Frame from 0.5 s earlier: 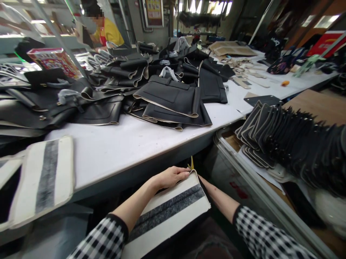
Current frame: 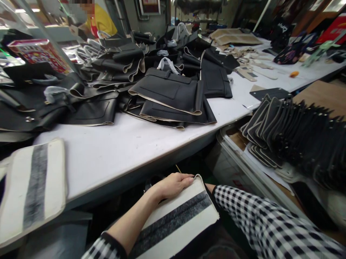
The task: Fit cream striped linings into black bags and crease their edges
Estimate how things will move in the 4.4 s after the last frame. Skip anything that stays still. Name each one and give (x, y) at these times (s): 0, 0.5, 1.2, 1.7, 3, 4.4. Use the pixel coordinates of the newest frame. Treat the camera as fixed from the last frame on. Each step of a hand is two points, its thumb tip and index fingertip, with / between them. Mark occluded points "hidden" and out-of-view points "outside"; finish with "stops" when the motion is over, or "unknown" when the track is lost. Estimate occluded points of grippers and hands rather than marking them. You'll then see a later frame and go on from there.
yellow forked creasing tool: (199, 168) (201, 166) (204, 172) (205, 174) (208, 182) (204, 194)
black bag with cream striped lining: (173, 222) (171, 222) (170, 222) (170, 222) (170, 228) (173, 219)
left hand: (196, 180)/(197, 178) (194, 181)/(195, 183) (198, 182)/(194, 171) (196, 180)/(189, 187) (198, 181)/(189, 187) (197, 181)/(197, 182)

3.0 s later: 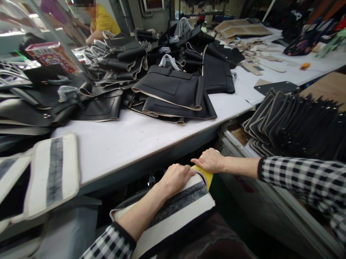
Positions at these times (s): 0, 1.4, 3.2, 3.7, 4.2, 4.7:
yellow forked creasing tool: (205, 173) (201, 183) (117, 203) (117, 204) (121, 203) (128, 203)
black bag with cream striped lining: (168, 211) (171, 205) (161, 209) (143, 226) (147, 221) (155, 214)
left hand: (195, 171)/(187, 177) (194, 171)/(195, 172) (111, 204)/(118, 202) (104, 224)/(106, 213) (106, 223)/(110, 225) (109, 220)/(116, 226)
right hand: (192, 160)/(202, 164) (196, 168)/(206, 176) (86, 223)/(112, 199) (84, 224)/(112, 200) (88, 224)/(114, 199) (97, 220)/(123, 198)

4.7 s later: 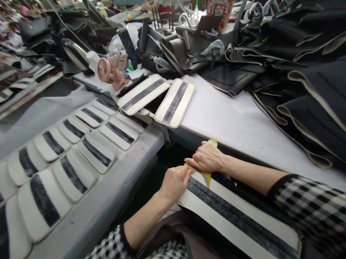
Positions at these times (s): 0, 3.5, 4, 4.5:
yellow forked creasing tool: (206, 173) (166, 216) stops
black bag with cream striped lining: (235, 216) hidden hidden (240, 222)
right hand: (185, 160)/(200, 164) (167, 203)/(159, 203) stops

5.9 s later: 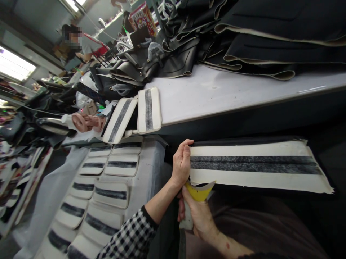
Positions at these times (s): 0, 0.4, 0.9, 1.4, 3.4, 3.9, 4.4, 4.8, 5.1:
yellow forked creasing tool: (196, 196) (198, 191) (201, 188) hidden (218, 92) stops
black bag with cream striped lining: (254, 165) (253, 164) (255, 165) (257, 168) hidden hidden (198, 177) (240, 158) (240, 158)
black studded base panel: hidden hidden hidden hidden hidden hidden outside (230, 199) (233, 194)
left hand: (187, 146)/(194, 143) (186, 145)/(193, 142) (195, 145)/(194, 139) (196, 144)/(194, 132) unknown

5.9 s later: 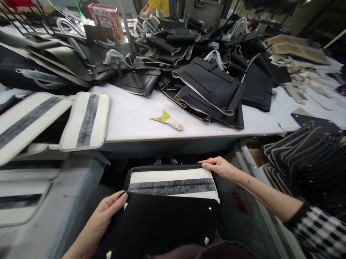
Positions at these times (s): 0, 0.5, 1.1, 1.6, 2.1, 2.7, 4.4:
black bag with cream striped lining: (172, 184) (175, 189) (168, 164) (166, 162) (169, 162) (173, 161) (169, 164)
black studded base panel: (161, 224) (165, 237) (177, 193) (180, 192) (180, 191) (174, 190) (174, 191)
left hand: (135, 200)/(134, 195) (130, 210)/(131, 207) (134, 175)/(135, 169) (132, 173)/(133, 168) (132, 172)/(132, 168) (134, 174)/(132, 170) (128, 183)/(125, 177)
right hand: (202, 165)/(199, 164) (220, 217)/(211, 217) (211, 173)/(211, 162) (211, 174)/(212, 164) (209, 174)/(210, 165) (212, 172)/(210, 164) unknown

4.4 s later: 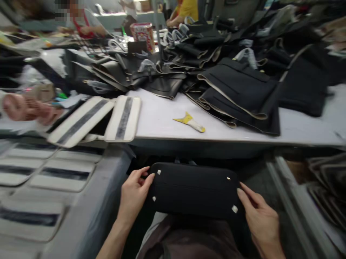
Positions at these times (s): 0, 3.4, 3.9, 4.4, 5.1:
black bag with cream striped lining: (189, 163) hidden (88, 220) (91, 256) hidden
black studded base panel: (194, 191) hidden hidden outside outside

